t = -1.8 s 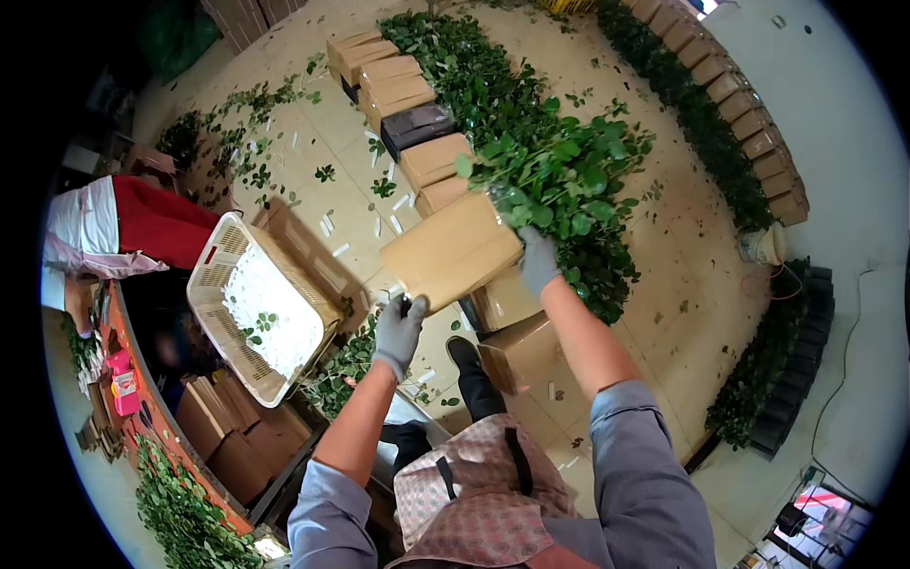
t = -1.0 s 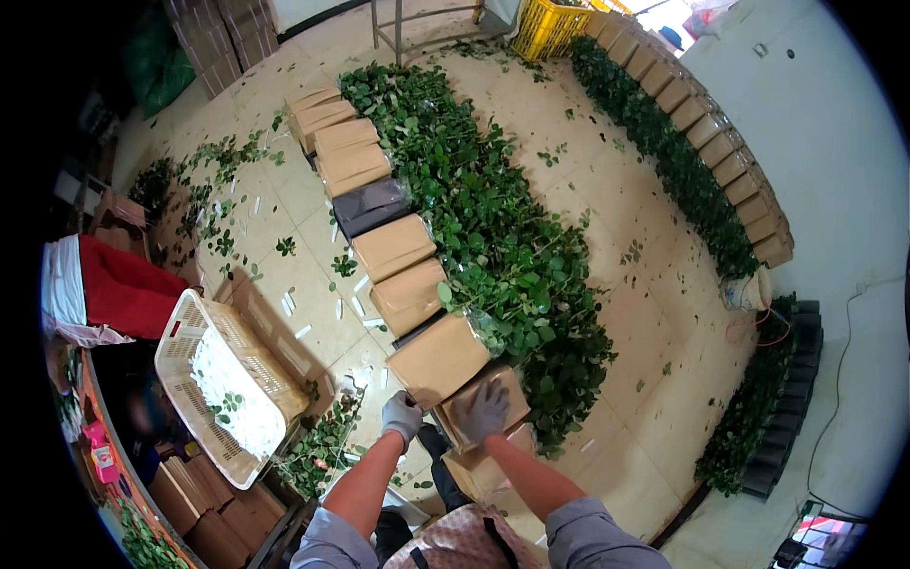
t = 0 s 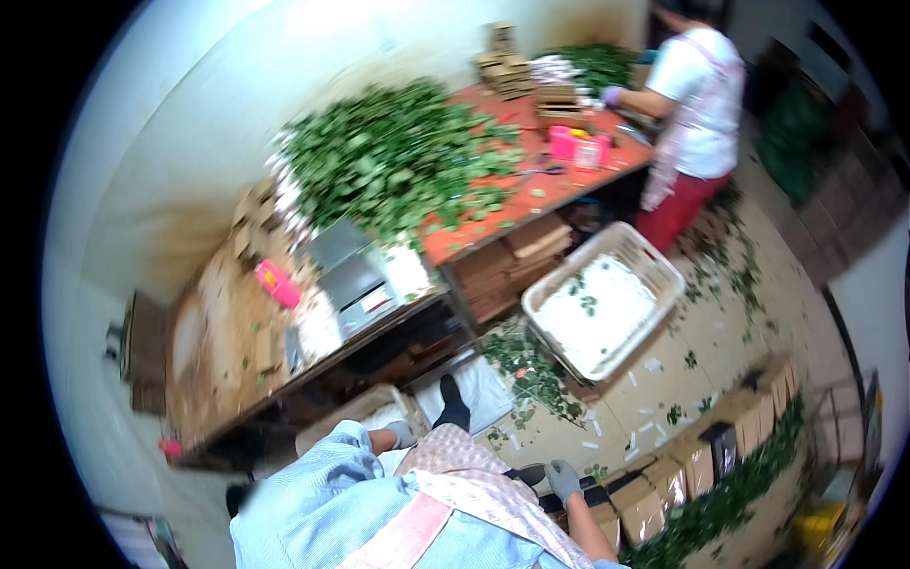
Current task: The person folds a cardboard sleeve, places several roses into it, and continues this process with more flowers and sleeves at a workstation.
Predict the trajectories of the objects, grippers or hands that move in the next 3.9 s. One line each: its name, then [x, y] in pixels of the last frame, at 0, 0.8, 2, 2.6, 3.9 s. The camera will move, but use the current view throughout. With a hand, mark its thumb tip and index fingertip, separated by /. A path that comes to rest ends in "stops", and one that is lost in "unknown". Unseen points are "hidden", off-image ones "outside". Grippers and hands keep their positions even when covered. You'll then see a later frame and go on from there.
left hand: [416, 442]/[411, 440] [401, 438]/[401, 445] [394, 477]/[401, 478] [301, 243]/[301, 239] [299, 276]/[305, 265]
right hand: [546, 466]/[552, 463] [469, 351]/[485, 355] [450, 290]/[471, 278] [435, 265]/[469, 262] [429, 268]/[463, 266]

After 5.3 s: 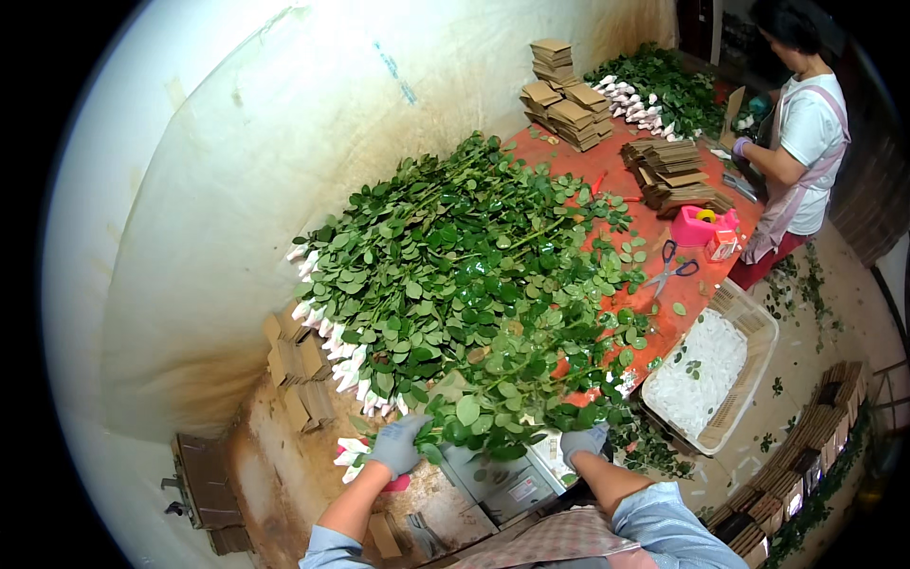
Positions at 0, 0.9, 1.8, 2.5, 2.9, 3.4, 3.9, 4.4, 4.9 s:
small bunch of leafy roses: [486, 410] [507, 387] [408, 240] hidden hidden hidden hidden hidden hidden
large bunch of leafy roses: hidden hidden hidden [389, 210] [387, 218] [416, 249] hidden hidden hidden
left hand: [427, 448]/[429, 418] [440, 434]/[446, 401] [375, 294]/[353, 243] [338, 251]/[333, 238] [311, 260]/[301, 222] [376, 334]/[369, 279] [329, 249]/[323, 243] [404, 330]/[396, 287] [400, 333]/[402, 311]
right hand: [571, 426]/[596, 405] [580, 409]/[615, 397] stops

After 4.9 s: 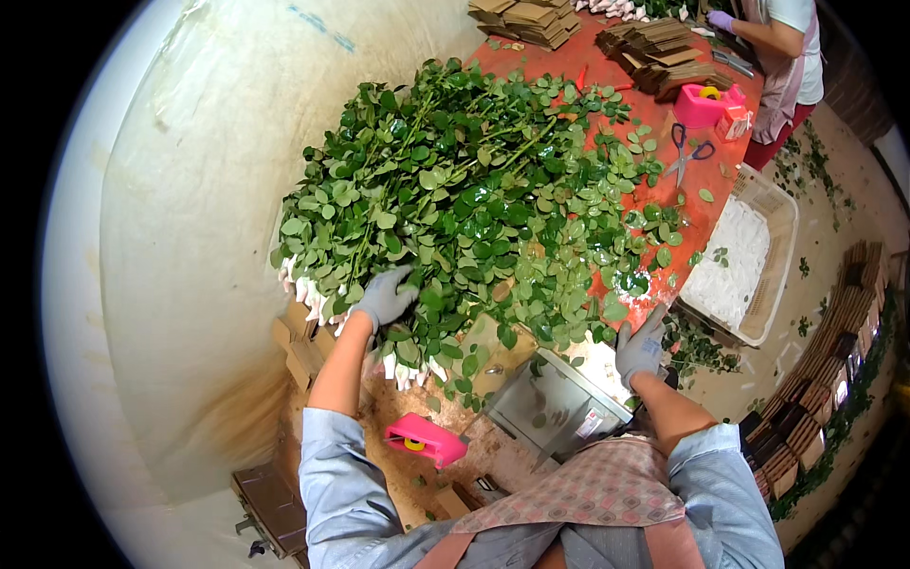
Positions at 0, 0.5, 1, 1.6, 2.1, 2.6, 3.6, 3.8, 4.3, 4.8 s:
bunch of long-stemmed roses: hidden hidden hidden [493, 277] [523, 334] [519, 277] [512, 264] [512, 264] hidden hidden
left hand: [412, 292]/[407, 267] [395, 283]/[391, 282] [438, 305]/[409, 265] [423, 332]/[420, 297] [425, 395]/[436, 361] [454, 322]/[441, 277] [474, 357]/[467, 315] [456, 316]/[443, 276] [467, 301]/[459, 273] [462, 318]/[446, 281]

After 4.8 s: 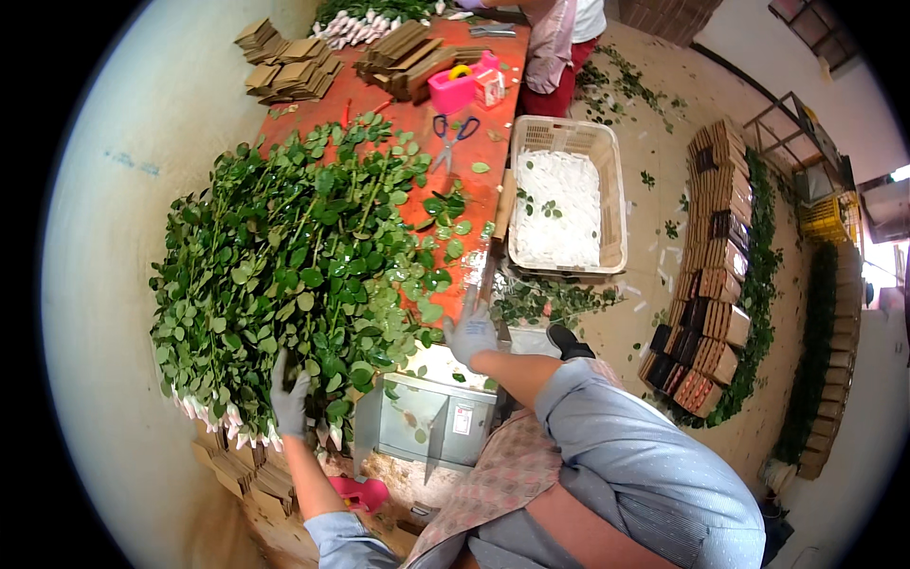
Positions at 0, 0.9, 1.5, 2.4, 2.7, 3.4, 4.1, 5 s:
large corrugated cardboard sleeve sheet: hidden [477, 267] [511, 282] [640, 307] [629, 317] [317, 358] [398, 409] [409, 445]
left hand: [306, 378]/[283, 352] [571, 455]/[570, 448] [558, 454]/[554, 448] [517, 419]/[514, 408] [499, 440]/[496, 436] [417, 421]/[411, 403] [497, 441]/[484, 429] [442, 492]/[422, 472]
right hand: [447, 319]/[477, 288] [479, 284]/[482, 282] [542, 285]/[544, 282] [713, 284]/[700, 265] [738, 172]/[699, 148] [560, 267]/[567, 228] [250, 377]/[180, 392] [382, 412]/[362, 410]

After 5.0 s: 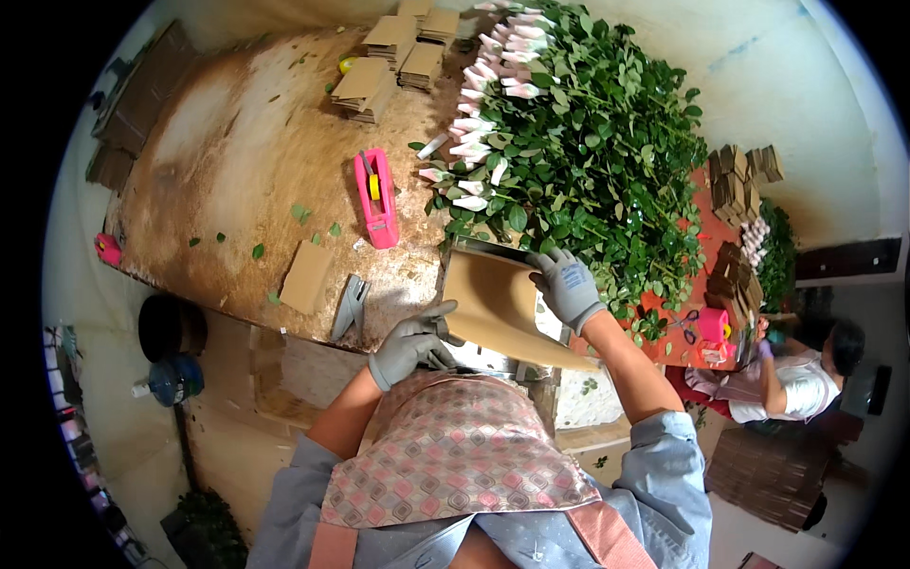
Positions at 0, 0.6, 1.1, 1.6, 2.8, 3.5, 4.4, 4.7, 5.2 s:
large corrugated cardboard sleeve sheet: [500, 306] [503, 306] [499, 295] [516, 284] [503, 276] [505, 280] stops
small cardboard insert: [306, 276] [306, 276] [306, 276] [306, 276] [306, 276] [300, 260] [476, 295] [464, 295] [466, 286]
left hand: [441, 341]/[455, 314] [435, 341]/[438, 328] [427, 285]/[435, 281] [482, 341]/[485, 328] [463, 327]/[455, 316] [307, 272]/[263, 238] [427, 322]/[442, 311] [422, 327]/[439, 311] [445, 299]/[454, 289]
right hand: [536, 281]/[536, 257] [470, 320]/[456, 285] [465, 321]/[455, 288] [463, 318]/[451, 285] [473, 319]/[463, 285] [474, 320]/[463, 285] [489, 293]/[490, 299] [476, 296]/[484, 296] [479, 284]/[484, 284]

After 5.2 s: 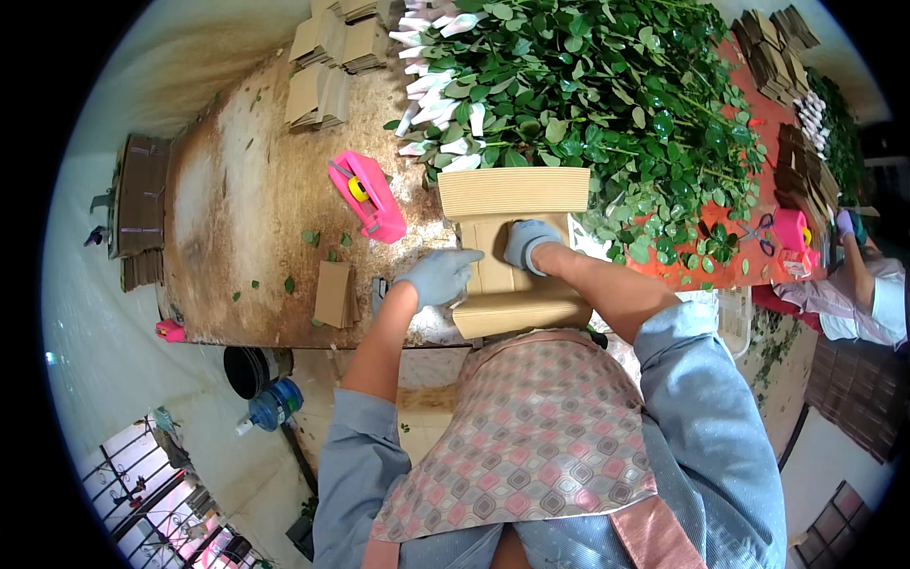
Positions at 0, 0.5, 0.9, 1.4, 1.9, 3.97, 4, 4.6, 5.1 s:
few roses with white-capped buds: hidden hidden hidden [580, 11] [580, 16] [598, 238] [598, 238] [594, 252] [591, 253]
left hand: [469, 277]/[480, 260] [482, 287]/[486, 274] [486, 289]/[489, 267] [484, 291]/[487, 271] [486, 287]/[488, 273] [480, 288]/[491, 274] [479, 288]/[491, 275] [478, 293]/[473, 286] [416, 298]/[409, 291]
right hand: [507, 246]/[515, 242] [500, 266]/[486, 241] [514, 326]/[505, 305] [578, 9]/[575, 2] [586, 22]/[581, 13] [516, 259]/[512, 246] [515, 258]/[511, 244] [505, 289]/[496, 269] [512, 286]/[498, 278]

